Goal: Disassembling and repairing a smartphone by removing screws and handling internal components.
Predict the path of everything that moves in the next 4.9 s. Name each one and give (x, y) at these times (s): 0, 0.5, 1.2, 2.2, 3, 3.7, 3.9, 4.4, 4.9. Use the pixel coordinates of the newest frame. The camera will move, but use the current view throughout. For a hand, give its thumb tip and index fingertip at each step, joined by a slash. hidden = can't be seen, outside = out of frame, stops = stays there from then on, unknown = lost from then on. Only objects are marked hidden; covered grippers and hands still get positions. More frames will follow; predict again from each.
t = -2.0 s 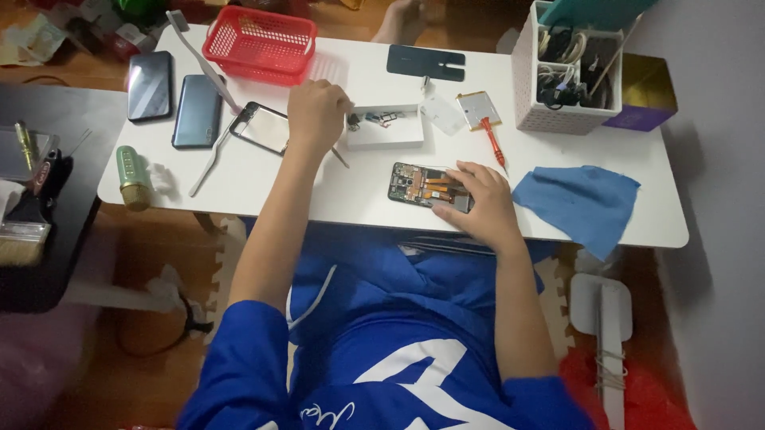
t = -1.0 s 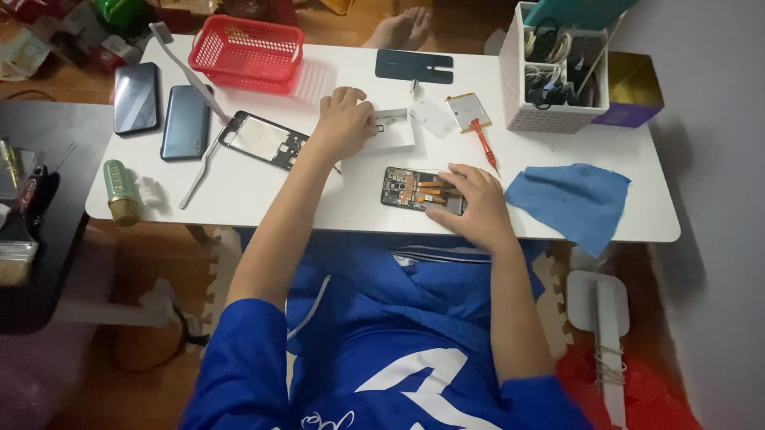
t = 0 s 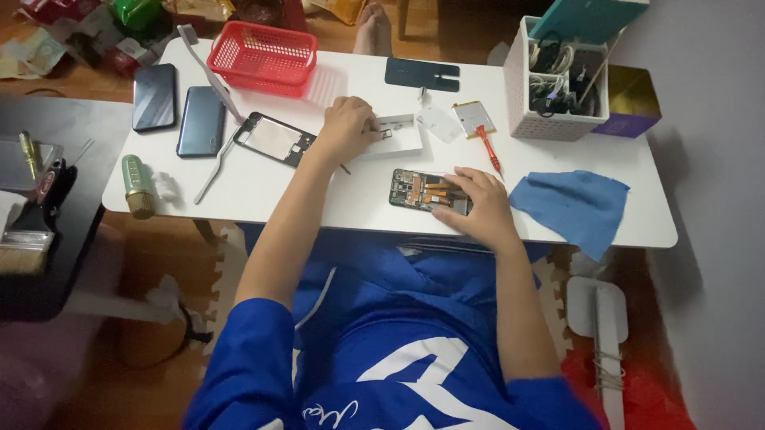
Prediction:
left hand: (375, 137)/(374, 123) (371, 131)/(373, 124) (379, 102)/(378, 93) (405, 167)/(409, 165) (409, 168)/(420, 156) (420, 181)/(427, 178) (423, 182)/(427, 179) (416, 185)/(419, 181) (415, 185)/(416, 181)

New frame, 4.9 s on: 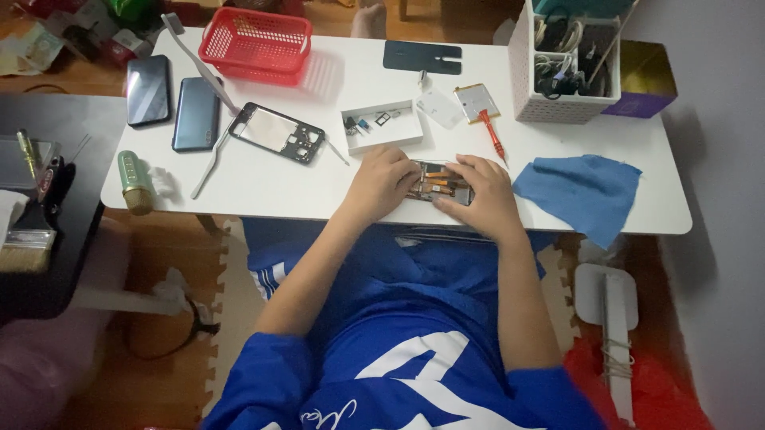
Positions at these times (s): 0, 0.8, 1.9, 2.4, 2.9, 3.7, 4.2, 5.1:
left hand: (414, 175)/(415, 171) (413, 205)/(414, 198) (414, 205)/(418, 194) (415, 208)/(419, 193) (416, 208)/(421, 191) (411, 200)/(402, 161) (409, 198)/(403, 168) (416, 194)/(411, 151)
right hand: (432, 203)/(446, 166) (430, 203)/(446, 167) (432, 204)/(447, 167) (434, 202)/(447, 167) (438, 198)/(449, 162) (447, 188)/(459, 156) (456, 183)/(463, 154) (448, 186)/(445, 171)

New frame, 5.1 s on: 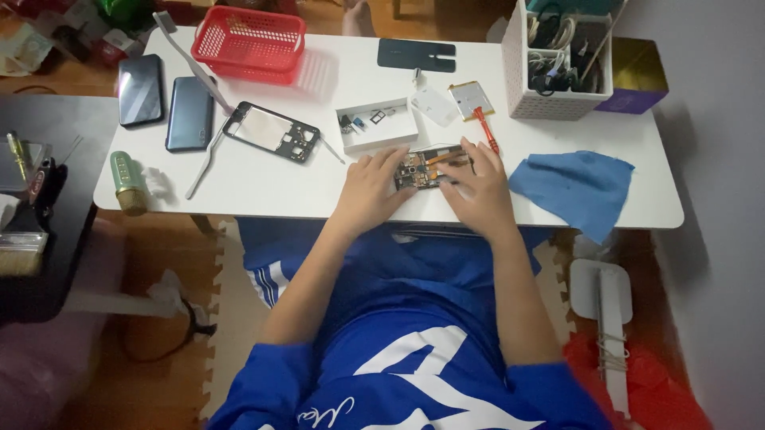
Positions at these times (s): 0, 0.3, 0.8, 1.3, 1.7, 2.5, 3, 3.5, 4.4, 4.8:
left hand: (411, 191)/(405, 148) (412, 190)/(405, 152) (412, 190)/(407, 155) (411, 190)/(406, 154) (411, 190)/(406, 153) (410, 190)/(401, 152) (404, 184)/(399, 150) (402, 183)/(398, 150) (409, 188)/(419, 168) (411, 187)/(417, 169)
right hand: (441, 183)/(439, 168) (433, 192)/(426, 183) (424, 194)/(426, 188) (436, 185)/(432, 180) (425, 192)/(426, 189) (429, 187)/(456, 135) (430, 190)/(451, 142) (431, 191)/(451, 144) stops

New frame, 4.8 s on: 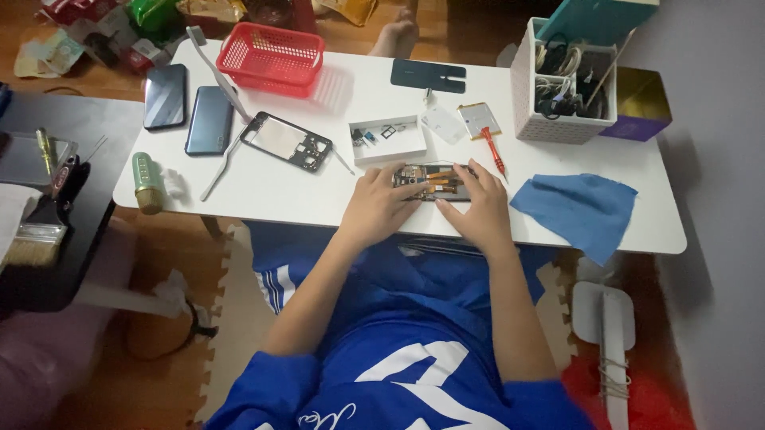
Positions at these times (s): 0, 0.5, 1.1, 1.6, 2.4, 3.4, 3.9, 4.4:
left hand: (418, 200)/(424, 183) (417, 198)/(409, 169) (421, 208)/(409, 167) (419, 203)/(410, 169) (419, 201)/(407, 166) (422, 206)/(406, 160) (331, 193)/(309, 176) (330, 198)/(309, 169)

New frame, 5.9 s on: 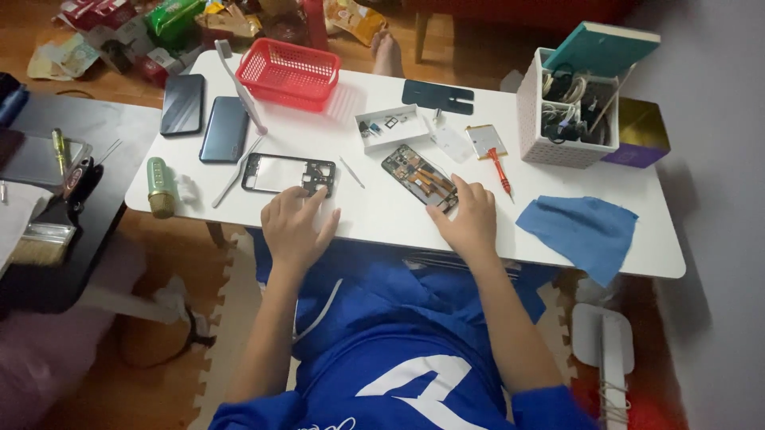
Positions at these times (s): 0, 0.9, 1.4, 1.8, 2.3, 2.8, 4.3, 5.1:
opened smartphone with exposed circuitry: (421, 178) (422, 176) (422, 175) (422, 175) (425, 174) (440, 165) stops
black phone midframe: (288, 174) (288, 175) (288, 175) (288, 175) (288, 175) (288, 175) (337, 217) (392, 228)
left hand: (339, 209)/(322, 191) (337, 209)/(321, 191) (336, 209)/(321, 192) (335, 209)/(322, 192) (335, 209)/(322, 193) (336, 210)/(321, 193) (385, 262)/(380, 227) (386, 250)/(390, 239)
right hand: (430, 208)/(454, 178) (440, 212)/(457, 180) (442, 210)/(459, 179) (443, 211)/(459, 180) (445, 210)/(461, 177) (461, 198)/(473, 170) stops

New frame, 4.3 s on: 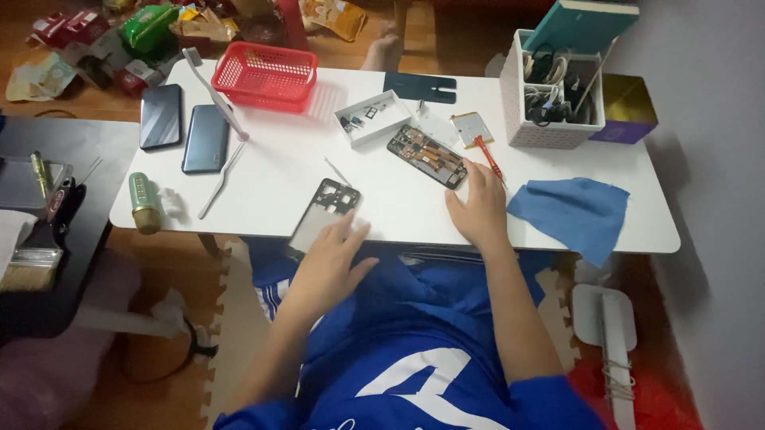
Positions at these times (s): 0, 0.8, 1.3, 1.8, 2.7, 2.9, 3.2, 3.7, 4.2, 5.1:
black phone midframe: (324, 220) (381, 226) (403, 211) (415, 204) (410, 201) (412, 201) (417, 204) (427, 208) stops
red screwdriver: (490, 160) (490, 160) (490, 160) (490, 160) (490, 160) (490, 160) (490, 161) (492, 157) (503, 126) (488, 107)
thin white pry stick: (337, 171) (337, 171) (337, 171) (337, 171) (329, 160) (328, 161) (328, 161) (324, 167) (328, 144) hidden
left hand: (377, 262)/(369, 226) (377, 249)/(380, 238) (395, 230)/(402, 221) (428, 232)/(420, 214) (346, 197)/(323, 175) (389, 214)/(383, 171) (393, 216)/(387, 196) (377, 183)/(364, 154) (338, 161)/(334, 136) (324, 118)/(319, 120)
right hand: (448, 192)/(464, 161) (450, 192)/(464, 164) (451, 192)/(463, 164) (422, 215)/(446, 165) (419, 213)/(448, 162) (438, 193)/(467, 158) (496, 175)/(504, 155) (483, 161)/(492, 170) (500, 127)/(500, 135) (484, 99)/(485, 114)

